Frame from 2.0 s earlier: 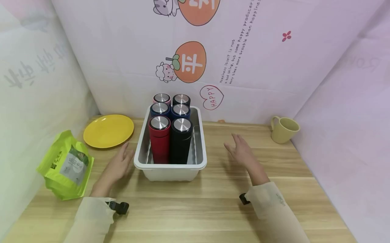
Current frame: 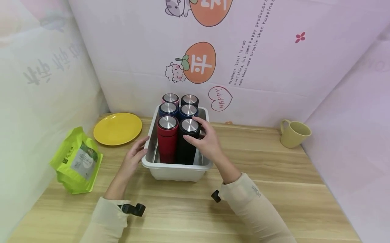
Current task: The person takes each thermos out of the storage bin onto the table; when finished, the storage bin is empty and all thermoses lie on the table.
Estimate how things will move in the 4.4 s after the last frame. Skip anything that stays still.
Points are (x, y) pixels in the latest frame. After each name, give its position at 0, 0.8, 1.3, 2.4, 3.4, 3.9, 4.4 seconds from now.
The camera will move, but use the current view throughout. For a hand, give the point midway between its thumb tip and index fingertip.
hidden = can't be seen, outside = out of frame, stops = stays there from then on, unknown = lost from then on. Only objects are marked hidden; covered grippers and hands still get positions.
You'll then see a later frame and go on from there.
black thermos: (187, 143) (198, 128) (230, 106) (263, 118) (269, 121) stops
right hand: (192, 126) (208, 102) (249, 74) (279, 96) (286, 101) stops

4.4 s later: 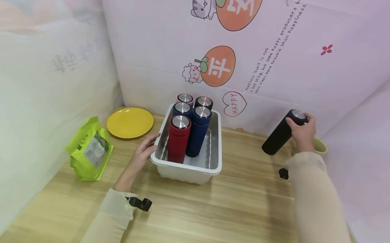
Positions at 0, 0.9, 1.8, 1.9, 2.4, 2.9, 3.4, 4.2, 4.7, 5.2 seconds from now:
black thermos: (282, 133) (296, 133) stops
red thermos: (179, 140) (179, 140) (179, 140) (179, 140) (179, 140) (179, 141) (180, 140) (230, 106) (262, 109) (267, 120)
right hand: (302, 114) (285, 89) (211, 114) (204, 117) (187, 125) (182, 126) (185, 125) (250, 74) (284, 82) (285, 98)

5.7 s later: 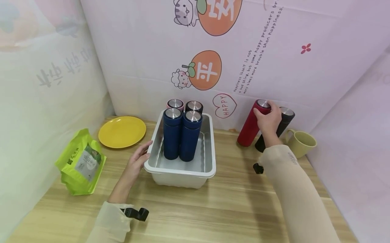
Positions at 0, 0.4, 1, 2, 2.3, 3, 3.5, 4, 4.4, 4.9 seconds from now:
right hand: (266, 104) (267, 107) (267, 107) (267, 103) (267, 97) (236, 90) (210, 103) (198, 115) (195, 118) (195, 119)

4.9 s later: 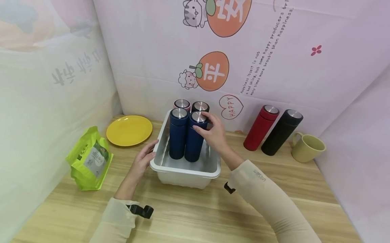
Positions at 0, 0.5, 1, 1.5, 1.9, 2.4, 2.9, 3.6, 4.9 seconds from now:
blue thermos: (196, 137) (200, 129) (218, 111) (241, 105) (243, 115) (241, 122) (240, 124) (240, 125) (231, 124)
right hand: (201, 119) (210, 107) (233, 83) (259, 76) (257, 90) (253, 101) (250, 105) stops

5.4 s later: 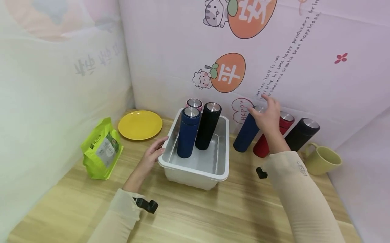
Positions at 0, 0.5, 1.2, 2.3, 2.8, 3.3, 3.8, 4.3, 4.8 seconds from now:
blue thermos: (188, 132) (188, 132) (188, 134) (190, 134) (204, 121) (247, 119) (286, 130) (303, 145) (308, 156)
right hand: (259, 100) (228, 97) (197, 111) (195, 114) (216, 97) (266, 87) (307, 102) (323, 124) (326, 136)

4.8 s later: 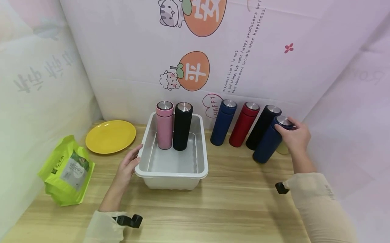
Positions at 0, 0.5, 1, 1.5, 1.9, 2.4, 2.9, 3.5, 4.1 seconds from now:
right hand: (286, 120) (287, 123) (289, 123) (287, 122) (288, 120) (277, 103) (235, 91) (201, 96) (189, 103)

